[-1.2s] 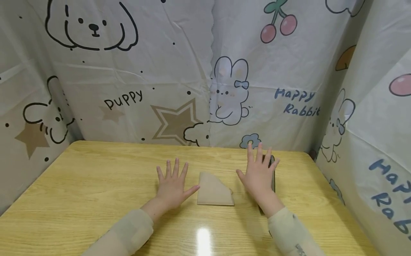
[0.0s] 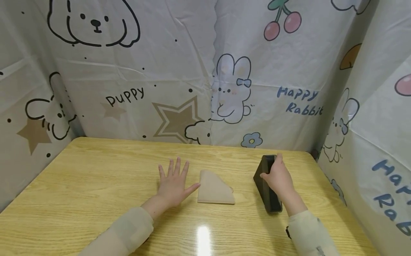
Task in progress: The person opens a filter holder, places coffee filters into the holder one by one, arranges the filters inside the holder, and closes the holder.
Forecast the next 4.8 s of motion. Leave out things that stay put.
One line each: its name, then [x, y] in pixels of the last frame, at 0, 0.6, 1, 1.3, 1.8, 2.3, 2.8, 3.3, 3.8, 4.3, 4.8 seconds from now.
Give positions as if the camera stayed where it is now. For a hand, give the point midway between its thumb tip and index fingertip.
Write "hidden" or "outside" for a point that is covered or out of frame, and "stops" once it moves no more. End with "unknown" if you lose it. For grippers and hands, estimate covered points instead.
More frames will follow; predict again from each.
black filter holder with clear hinged lid: [267, 185] [266, 190] [265, 199] [260, 204] [242, 211] [230, 211] [227, 212] [226, 211] [222, 211] [218, 209] [212, 205]
left hand: [190, 171] [196, 174] [205, 180] [215, 187] [223, 198] [221, 204] [216, 204] [214, 202] [208, 205] [202, 201] [191, 198]
right hand: [265, 163] [260, 173] [256, 188] [252, 198] [235, 206] [225, 208] [213, 200] [216, 199] [220, 196] [223, 194] [227, 190]

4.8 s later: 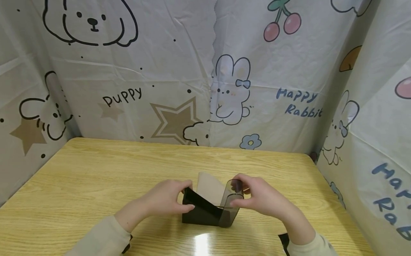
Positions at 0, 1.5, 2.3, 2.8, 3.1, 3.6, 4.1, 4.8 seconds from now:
black filter holder with clear hinged lid: [210, 209] [205, 201] [205, 201] [205, 201] [205, 201] [205, 201] [205, 201] [209, 197]
stack of brown paper coffee filters: [211, 188] [211, 188] [211, 188] [210, 185] [212, 185] [225, 182] [241, 181] [254, 183]
left hand: [189, 200] [180, 190] [181, 190] [180, 190] [180, 191] [180, 191] [181, 190] [186, 184]
right hand: [225, 193] [242, 190] [242, 193] [223, 205] [224, 206] [236, 202] [247, 197] [256, 199]

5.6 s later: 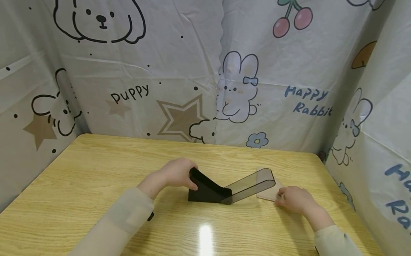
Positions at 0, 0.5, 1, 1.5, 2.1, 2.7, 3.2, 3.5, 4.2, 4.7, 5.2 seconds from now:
brown paper coffee filter: hidden hidden [273, 188] [275, 188] [282, 185] [290, 174] [288, 156] [280, 147] [250, 149] [234, 159] [227, 164]
right hand: [270, 198] [270, 194] [268, 184] [271, 185] [279, 179] [289, 169] [289, 153] [282, 146] [254, 147] [235, 156] [228, 161]

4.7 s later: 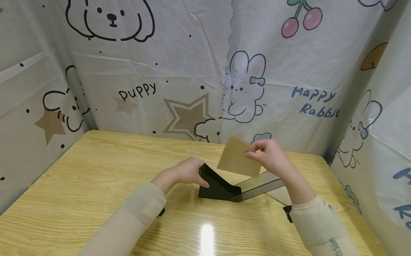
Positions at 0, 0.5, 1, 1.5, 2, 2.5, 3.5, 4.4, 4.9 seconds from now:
brown paper coffee filter: [240, 158] [233, 163] [229, 167] [226, 172] [223, 175] [220, 177] [218, 178] [221, 179] [221, 179]
right hand: [241, 155] [233, 160] [230, 163] [227, 166] [223, 171] [222, 174] [219, 177] [272, 145] unknown

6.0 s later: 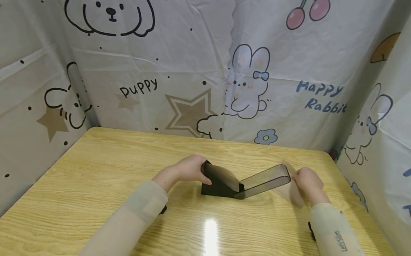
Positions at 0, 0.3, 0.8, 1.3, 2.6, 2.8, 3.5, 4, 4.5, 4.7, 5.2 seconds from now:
brown paper coffee filter: [290, 185] [291, 184] [295, 178] [297, 169] [293, 149] [291, 147] [276, 147] [264, 151] [252, 155] [248, 158] [241, 163]
right hand: [287, 176] [288, 173] [292, 169] [292, 161] [294, 143] [292, 140] [278, 141] [265, 145] [253, 150] [248, 152] [239, 157]

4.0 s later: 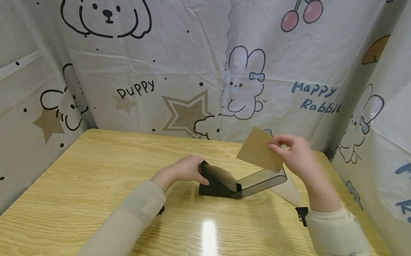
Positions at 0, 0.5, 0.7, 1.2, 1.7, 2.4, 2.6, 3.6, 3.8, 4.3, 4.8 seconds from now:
brown paper coffee filter: [261, 151] [249, 155] [245, 158] [237, 163] [230, 167] [227, 171] [225, 172] [221, 176] [220, 176] stops
right hand: [261, 145] [249, 150] [245, 152] [236, 157] [229, 162] [225, 166] [223, 166] [219, 172] [219, 173] [218, 174] [217, 176]

